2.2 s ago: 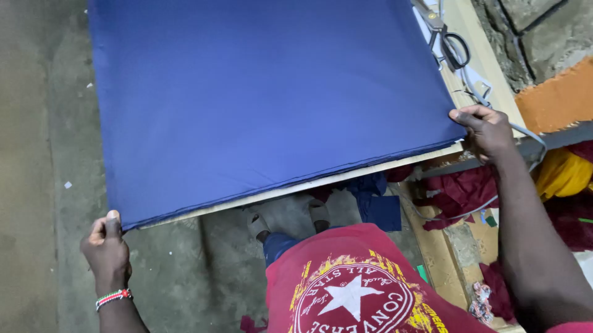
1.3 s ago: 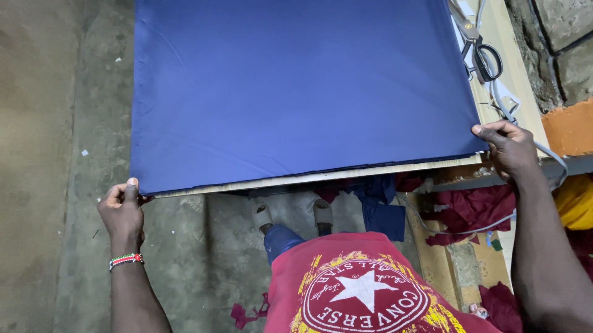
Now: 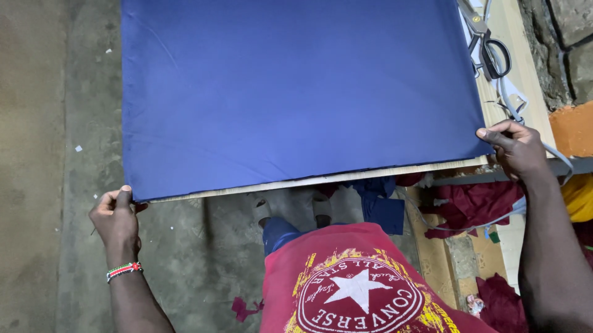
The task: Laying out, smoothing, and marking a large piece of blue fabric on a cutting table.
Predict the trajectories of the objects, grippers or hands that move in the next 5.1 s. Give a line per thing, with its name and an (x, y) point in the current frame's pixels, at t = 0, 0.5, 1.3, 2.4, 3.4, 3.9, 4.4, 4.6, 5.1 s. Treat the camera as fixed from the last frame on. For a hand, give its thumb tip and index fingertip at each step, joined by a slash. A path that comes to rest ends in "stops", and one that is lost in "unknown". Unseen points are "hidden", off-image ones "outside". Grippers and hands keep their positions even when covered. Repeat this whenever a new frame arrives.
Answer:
blue fabric sheet: (301, 93) (302, 91) (300, 78) (295, 47) stops
left hand: (126, 188)/(131, 201) (185, 110)/(174, 102) (363, 118)/(333, 75) (363, 115)/(335, 77) (164, 126)/(129, 108) (162, 127)/(126, 106) (281, 64)/(247, 41) (457, 58)/(428, 18) (490, 59)/(459, 18)
right hand: (480, 132)/(489, 136) (481, 134)/(488, 136) (477, 142)/(488, 149) (361, 107)/(375, 77) (355, 105)/(377, 74) (357, 108)/(374, 75) (363, 105)/(380, 75) (367, 117)/(375, 93) (431, 133)/(423, 132)

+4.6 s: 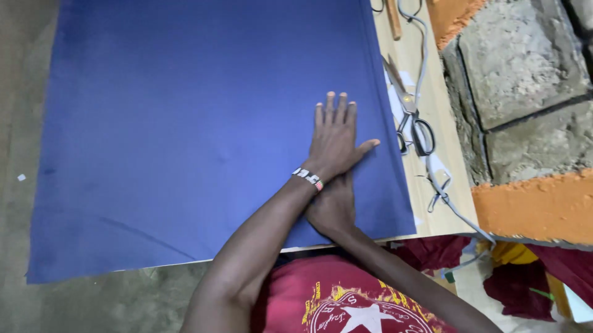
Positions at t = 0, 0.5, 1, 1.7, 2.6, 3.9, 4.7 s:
left hand: (379, 144)/(354, 104) (411, 144)/(384, 104) (411, 147)/(385, 107) (402, 143)/(388, 106) (413, 137)/(393, 104) (374, 32)/(369, 5) (379, 22)/outside
right hand: (298, 192)/(307, 168) (346, 226)/(341, 221) (372, 201)/(397, 169) (390, 154)/(396, 147) (345, 70)/(365, 39) outside outside

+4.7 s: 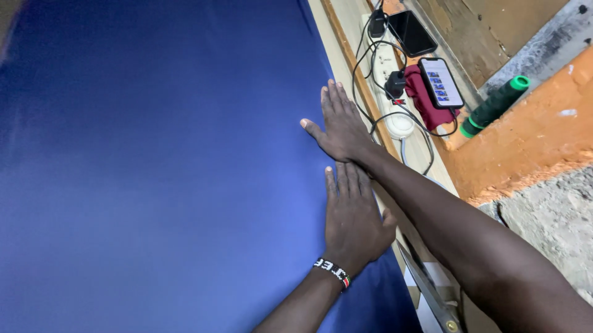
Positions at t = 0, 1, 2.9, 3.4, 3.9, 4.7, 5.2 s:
left hand: (389, 216)/(361, 170) (348, 81)/(327, 62) (350, 160)/(312, 137) (352, 160)/(314, 138) (355, 159)/(317, 133) (348, 211)/(316, 175) outside

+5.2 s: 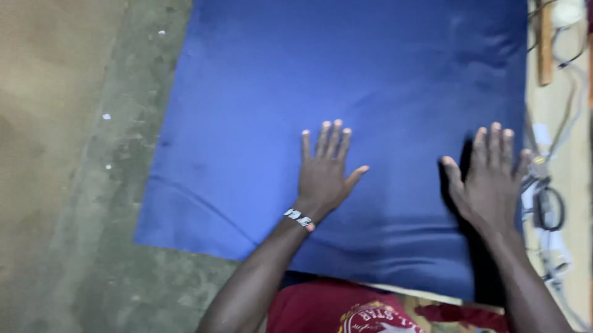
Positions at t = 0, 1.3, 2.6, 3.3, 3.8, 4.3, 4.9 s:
blue fabric sheet: hidden (84, 96) outside (112, 142) (53, 141) (70, 121) (74, 145)
left hand: (368, 168)/(349, 131) (182, 211)/(175, 178) outside (52, 200)/(58, 179) (30, 181)/(34, 178) (34, 167)/(55, 181) (9, 183)/(33, 191)
right hand: (447, 161)/(482, 131) (362, 237)/(395, 222) outside (104, 179)/(114, 191) (20, 205)/(34, 208) (50, 222)/(60, 233) (70, 224)/(73, 234)

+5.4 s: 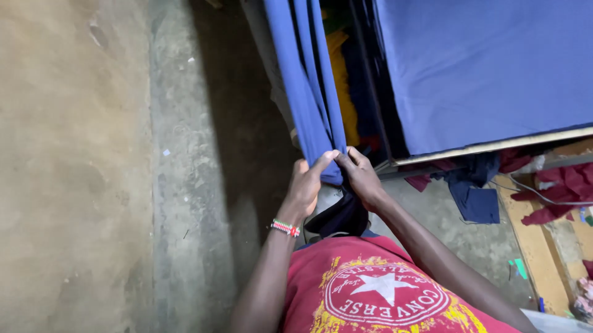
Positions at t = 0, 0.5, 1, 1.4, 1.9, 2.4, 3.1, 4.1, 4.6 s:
blue fabric sheet: (310, 93) (295, 100) (289, 104) (277, 102) (286, 111) (293, 110) (289, 111) (285, 108) (284, 104)
left hand: (340, 149)/(335, 153) (266, 148)/(248, 158) (280, 173)/(274, 179) (319, 139)/(316, 146) (315, 143)/(307, 135) (319, 166)/(310, 184) (316, 168)/(314, 180) (312, 177)/(317, 183) (317, 173)/(319, 183)
right hand: (331, 151)/(329, 158) (369, 148)/(364, 145) (353, 145)/(361, 150) (311, 189)/(322, 184) (347, 180)/(350, 190) (327, 177)/(331, 178) (321, 182)/(326, 174) (320, 189)/(321, 181) (325, 196)/(317, 192)

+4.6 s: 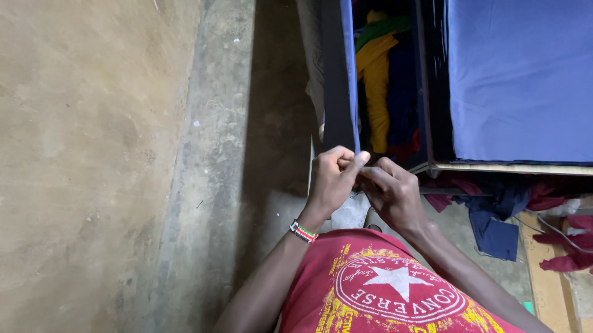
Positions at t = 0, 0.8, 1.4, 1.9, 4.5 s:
blue fabric sheet: (343, 81) (347, 64) (348, 68) (340, 84) (279, 4)
left hand: (358, 156)/(358, 167) (359, 146)/(352, 146) (364, 149)/(356, 154) (371, 165)/(361, 173) unknown
right hand: (364, 178)/(357, 172) (363, 134)/(362, 136) (362, 141)/(360, 140) (360, 175)/(370, 180) (493, 76)/(491, 106)

